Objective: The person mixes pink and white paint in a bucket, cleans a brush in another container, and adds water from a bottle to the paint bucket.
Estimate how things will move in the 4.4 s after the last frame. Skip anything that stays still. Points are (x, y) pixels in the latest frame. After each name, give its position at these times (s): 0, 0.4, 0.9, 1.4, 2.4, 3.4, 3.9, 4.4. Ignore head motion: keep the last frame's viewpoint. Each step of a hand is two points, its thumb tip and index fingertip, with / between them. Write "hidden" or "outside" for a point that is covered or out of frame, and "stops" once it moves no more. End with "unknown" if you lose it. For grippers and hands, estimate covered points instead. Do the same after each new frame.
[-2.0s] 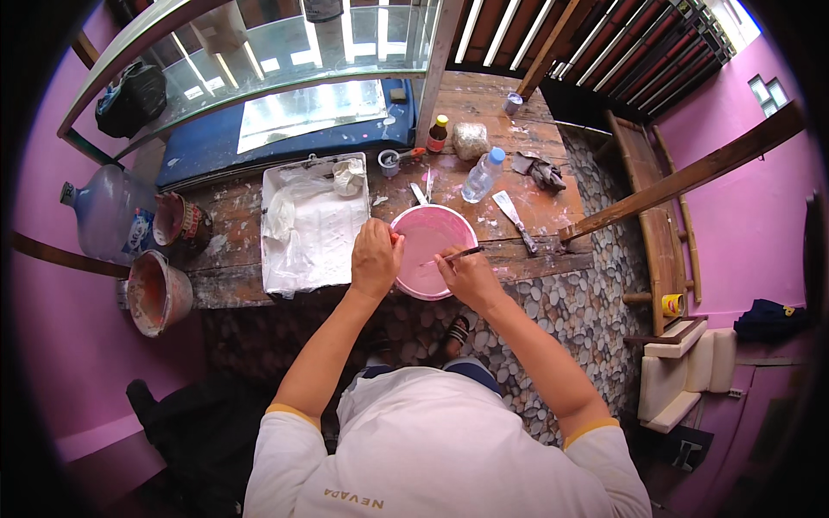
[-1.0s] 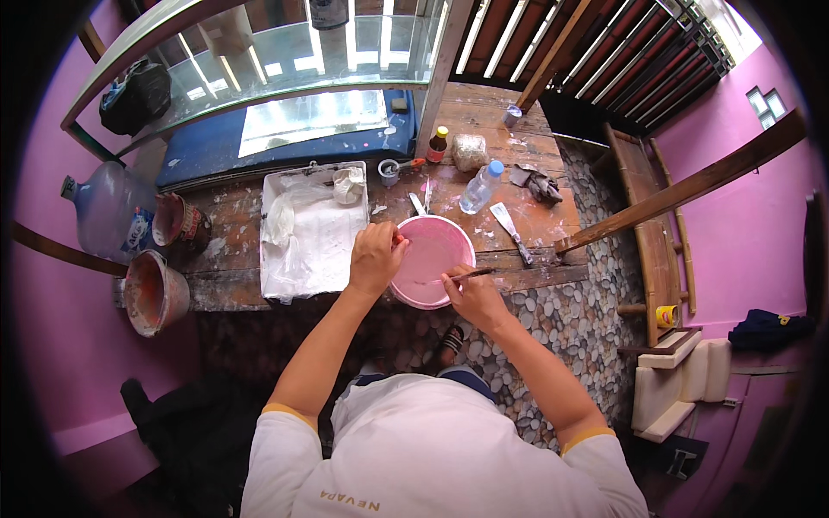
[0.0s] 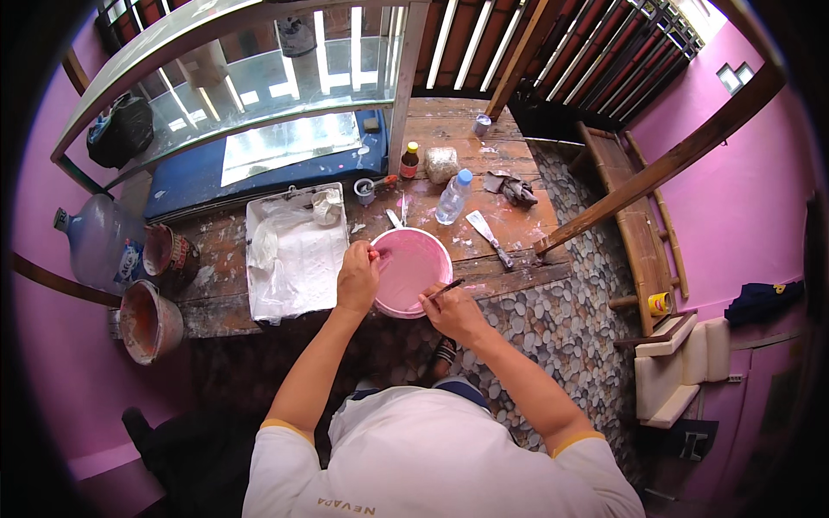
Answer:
white bucket of pink paint: (409, 272) (424, 283) (432, 292) stops
thin black-handled paintbrush: (435, 294) (462, 297) (460, 320) (449, 336) (460, 331) (464, 322) (457, 321) (454, 329)
red-handled paint-covered brush: (377, 256) (393, 262) (402, 272) stops
left hand: (379, 258)/(373, 250) (397, 265)/(391, 257) (404, 277)/(402, 267) stops
right hand: (422, 298)/(427, 300) (450, 294)/(450, 289) (448, 317)/(448, 314) (440, 328)/(438, 322) (450, 323)/(448, 317) (451, 317)/(452, 315) (447, 319)/(448, 318) (445, 327)/(446, 326)

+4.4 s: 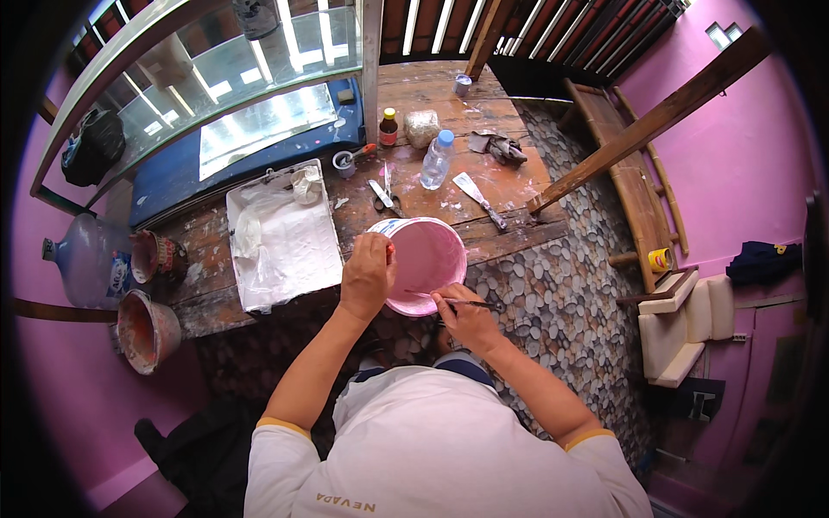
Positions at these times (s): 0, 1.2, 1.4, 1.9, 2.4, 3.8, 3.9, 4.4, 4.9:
white bucket of pink paint: (421, 265) (422, 267) (422, 267) (416, 265) (412, 263) (400, 254) stops
thin black-handled paintbrush: (448, 299) (451, 299) (450, 290) (438, 295) (448, 285) (410, 286) (422, 280) (396, 287) (398, 276)
red-handled paint-covered brush: (390, 250) (390, 251) (390, 251) (381, 250) (376, 248) (363, 240) stops
left hand: (393, 253)/(389, 243) (392, 254)/(389, 245) (392, 253)/(387, 245) (383, 252)/(379, 244) (381, 250)/(375, 242) (363, 239)/(356, 235) stops
right hand: (439, 298)/(440, 297) (435, 298)/(437, 295) (432, 288)/(432, 284) (430, 294)/(428, 289) (432, 282)/(430, 277) (404, 287)/(403, 279) (412, 276)/(410, 268) (393, 284)/(391, 273) (393, 278)/(390, 269)

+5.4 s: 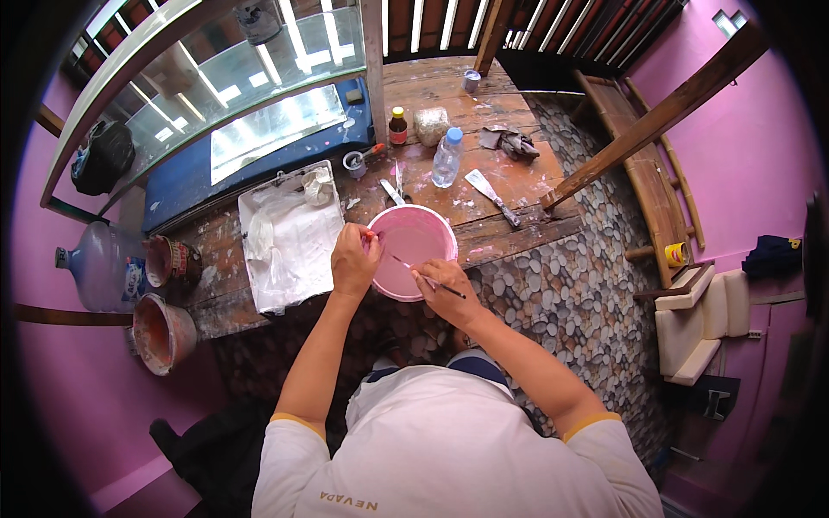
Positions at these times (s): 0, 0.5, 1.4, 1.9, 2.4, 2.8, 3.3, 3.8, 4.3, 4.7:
white bucket of pink paint: (411, 253) (433, 262) (428, 263) (422, 258) (421, 258) (419, 256) (422, 258) (413, 245) stops
thin black-handled paintbrush: (429, 277) (473, 283) (448, 301) (439, 296) (439, 285) (445, 268) (433, 304) (449, 278) (445, 271) (453, 257)
red-handled paint-covered brush: (373, 240) (401, 242) (394, 245) (385, 242) (384, 240) (382, 239) (384, 241) (377, 225) stops
left hand: (375, 237)/(367, 235) (405, 242)/(397, 236) (397, 246)/(391, 242) (390, 243)/(381, 238) (388, 241)/(380, 236) (386, 241)/(379, 236) (389, 242)/(381, 237) (379, 228)/(370, 223) (375, 229)/(365, 226) (380, 228)/(372, 221)
right hand: (418, 278)/(414, 272) (464, 277)/(461, 270) (439, 295)/(438, 291) (433, 287)/(431, 281) (427, 280)/(425, 272) (436, 264)/(431, 255) (413, 299)/(410, 293) (435, 278)/(435, 275) (433, 269)/(434, 266) (433, 260)/(437, 257)

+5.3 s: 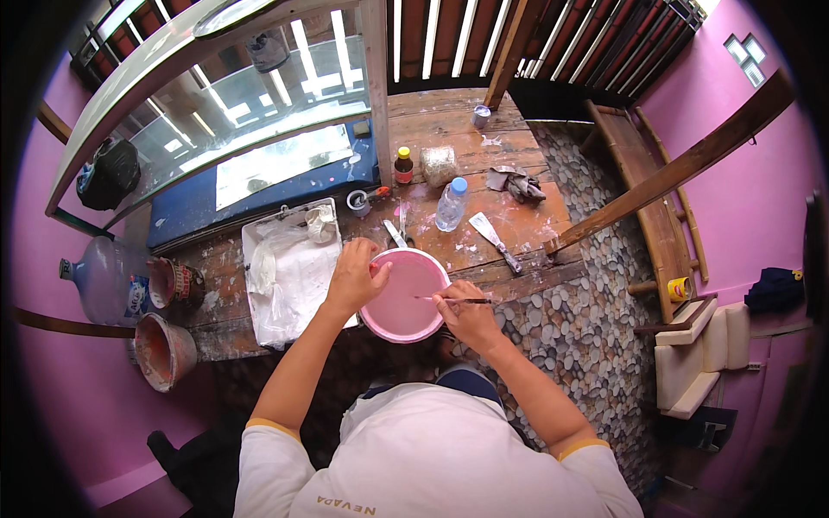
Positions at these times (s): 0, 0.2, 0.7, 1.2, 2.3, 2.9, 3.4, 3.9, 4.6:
thin black-handled paintbrush: (453, 299) (449, 289) (438, 273) (446, 259) (432, 279) (443, 265) stops
small clear plastic water bottle: (451, 206) (451, 206) (446, 205) (367, 202) (322, 282) (311, 276) (311, 271) (310, 270) (327, 272)
blue bottle cap: (459, 185) (459, 185) (450, 179) (356, 183) (395, 279) (442, 282) (445, 288) stops
left hand: (388, 267)/(378, 249) (435, 232)/(415, 203) (463, 206)/(448, 184) (396, 206)/(362, 179) (366, 290)/(353, 251) (366, 288)/(356, 253) (358, 279)/(358, 253) (359, 279)/(363, 252) (374, 289)/(373, 252)
right hand: (437, 299)/(439, 296) (434, 294)/(438, 287) (426, 281)/(438, 281) (436, 270)/(451, 256) (406, 278)/(398, 255) (444, 280)/(449, 260) (447, 288)/(451, 268) (447, 288)/(452, 271) (443, 288)/(447, 266)

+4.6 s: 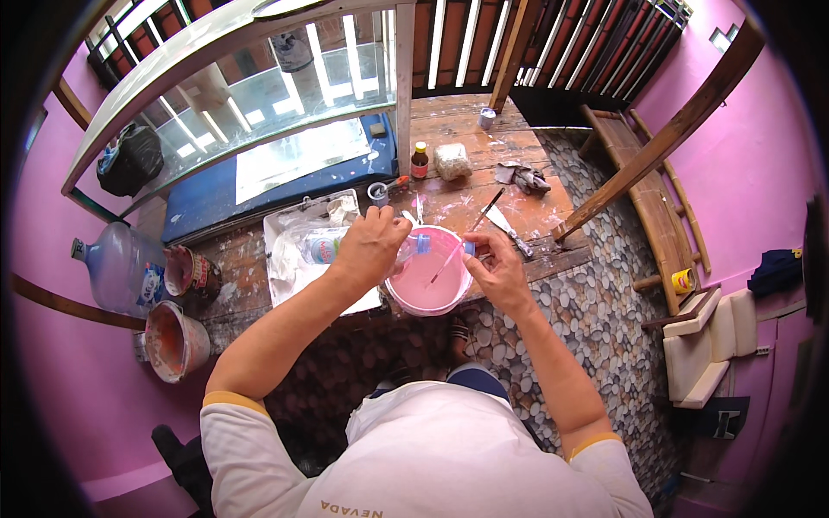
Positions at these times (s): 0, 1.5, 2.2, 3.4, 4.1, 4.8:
small clear plastic water bottle: (356, 245) (341, 244) (361, 246) (340, 261) (339, 265) (384, 232)
blue bottle cap: (469, 249) (456, 243) (430, 232) (466, 199) (462, 217) (423, 208)
left hand: (398, 265)/(399, 227) (384, 248)/(389, 226) (405, 262)/(402, 218) (386, 282)/(393, 249) (380, 287)/(390, 248) (414, 250)/(405, 208)
right hand: (466, 257)/(468, 237) (455, 252)/(455, 235) (437, 250)/(435, 224) (468, 221)/(465, 197) (464, 238)/(463, 213) (440, 227)/(430, 204)

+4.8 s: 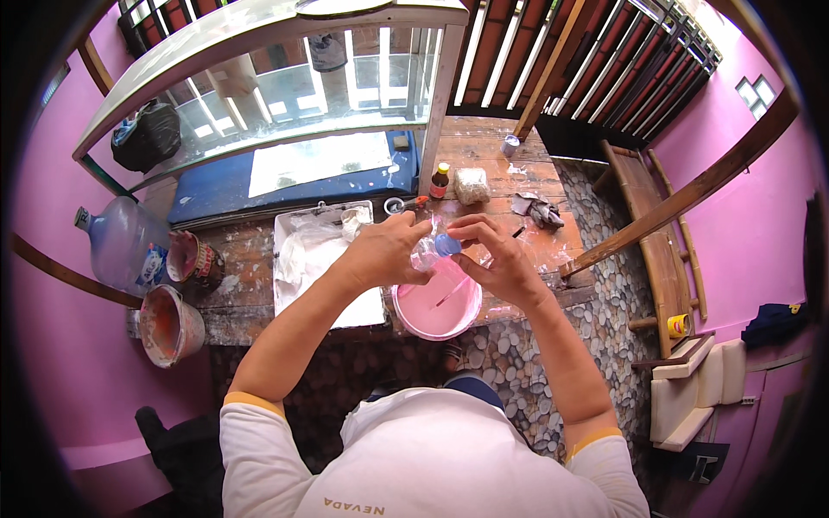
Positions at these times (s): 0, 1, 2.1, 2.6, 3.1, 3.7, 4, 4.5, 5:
white bucket of pink paint: (437, 297) (437, 297) (436, 296) (451, 311) (459, 325) (469, 327) stops
thin black-handled paintbrush: (479, 267) (482, 270) (477, 302) (490, 330) (488, 342) (491, 347) (477, 360) (489, 344) (479, 371)
small clear plastic water bottle: (400, 254) (465, 215) (455, 218) stops
blue bottle cap: (449, 245) (470, 191) (463, 195) stops
red-handled paint-covered brush: (406, 286) (406, 286) (407, 278) (428, 285) (433, 290) (434, 295) (428, 298) hidden hidden
left hand: (428, 276)/(424, 232) (482, 225)/(472, 194) (412, 281)/(404, 268) (432, 289)/(428, 277) (438, 296)/(442, 278) (446, 303)/(449, 288) (439, 304)/(441, 290) (444, 309)/(448, 294) (449, 309)/(452, 295)
right hand: (458, 259)/(452, 236) (501, 250)/(513, 238) (473, 299)/(475, 301) (486, 332)/(485, 326) (483, 345)/(483, 338) (486, 349)/(485, 342) (479, 357)/(477, 350) (485, 351)/(484, 339) (472, 364)/(471, 354)

